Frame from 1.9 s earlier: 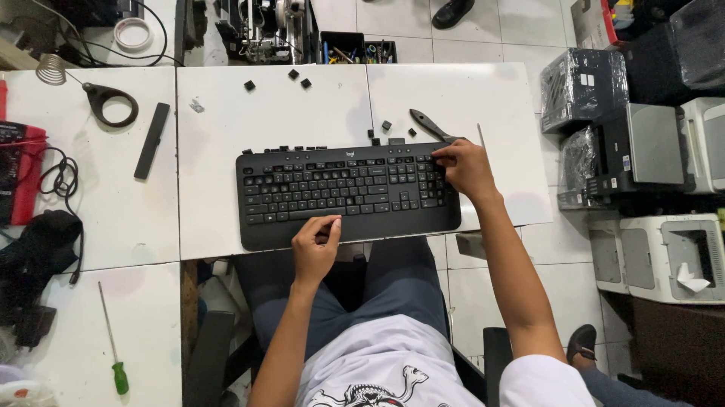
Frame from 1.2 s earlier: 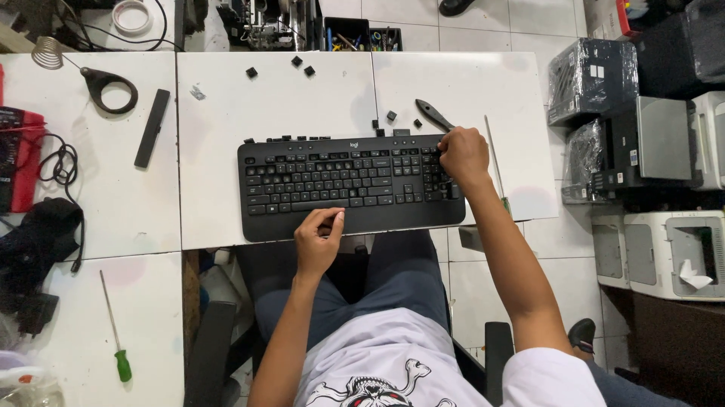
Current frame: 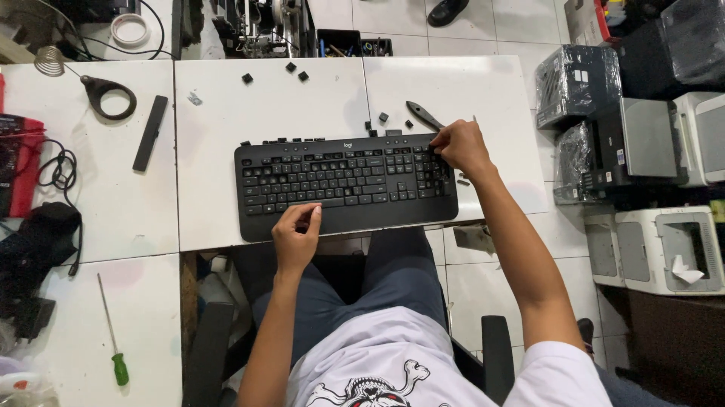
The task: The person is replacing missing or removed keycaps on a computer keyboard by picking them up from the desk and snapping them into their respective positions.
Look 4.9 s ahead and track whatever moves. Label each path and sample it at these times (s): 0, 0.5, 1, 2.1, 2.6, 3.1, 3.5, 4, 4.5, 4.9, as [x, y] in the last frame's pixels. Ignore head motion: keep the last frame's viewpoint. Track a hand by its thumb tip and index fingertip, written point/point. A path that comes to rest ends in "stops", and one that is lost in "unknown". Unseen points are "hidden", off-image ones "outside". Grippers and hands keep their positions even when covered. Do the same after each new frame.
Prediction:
black square keycap: [247, 78] [247, 78] [247, 78] [247, 78] [254, 85] [261, 91] [260, 94] stops
left hand: [317, 208]/[320, 204] [317, 207]/[319, 204] [317, 207]/[318, 204] [288, 129]/[290, 127] [249, 98]/[250, 75] [261, 95]/[258, 91] [259, 98]/[253, 90] stops

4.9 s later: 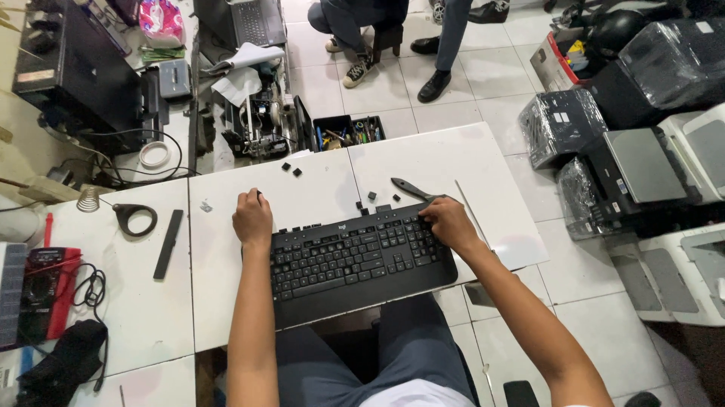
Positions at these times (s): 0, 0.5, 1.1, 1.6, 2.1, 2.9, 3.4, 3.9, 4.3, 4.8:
right hand: [426, 218]/[419, 216] [427, 211]/[425, 202] [423, 216]/[419, 212] [423, 218]/[419, 215] [431, 218]/[424, 219] [432, 226]/[423, 217] [434, 222]/[423, 216] [427, 215]/[423, 206] [425, 218]/[421, 210] [425, 216]/[419, 215]

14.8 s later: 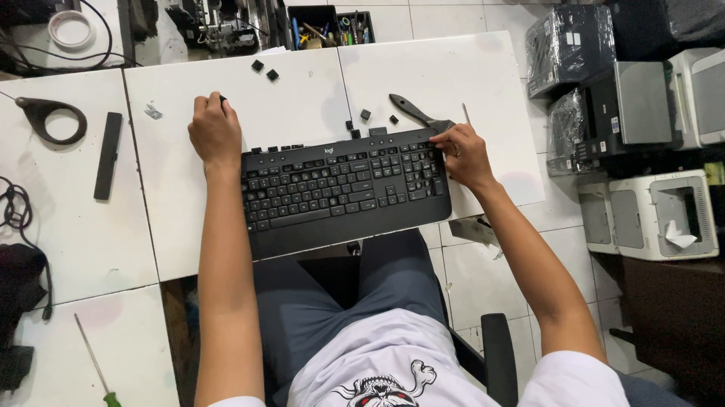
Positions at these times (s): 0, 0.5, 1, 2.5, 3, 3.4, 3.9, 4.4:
right hand: [438, 141]/[431, 143] [439, 143]/[432, 144] [436, 147]/[430, 139] [436, 145]/[431, 139] [435, 145]/[430, 140] [437, 144]/[433, 134] [447, 141]/[442, 129] [439, 145]/[430, 139]

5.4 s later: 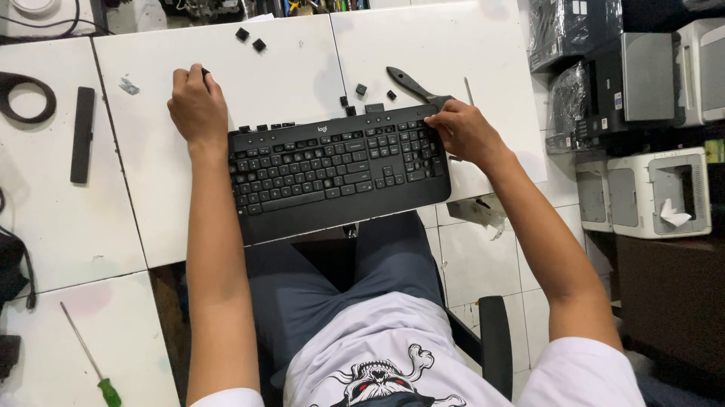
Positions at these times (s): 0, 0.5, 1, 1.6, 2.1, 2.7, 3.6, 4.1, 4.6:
black square keycap: [204, 72] [204, 72] [315, 171] [338, 226] [336, 246] [293, 251] [318, 196] [321, 194] [318, 186]
left hand: [207, 77]/[199, 67] [207, 76]/[198, 66] [302, 174]/[314, 158] [330, 227]/[333, 207] [332, 237]/[340, 228] [287, 246]/[295, 239] [284, 220]/[262, 198] [280, 218]/[256, 195] [279, 217]/[255, 192]
right hand: [434, 127]/[427, 123] [441, 124]/[428, 112] [372, 183]/[368, 167] [341, 238]/[338, 221] [339, 254]/[332, 237] [295, 259]/[286, 246] [319, 201]/[313, 190] [322, 199]/[317, 188] [318, 191]/[313, 178]

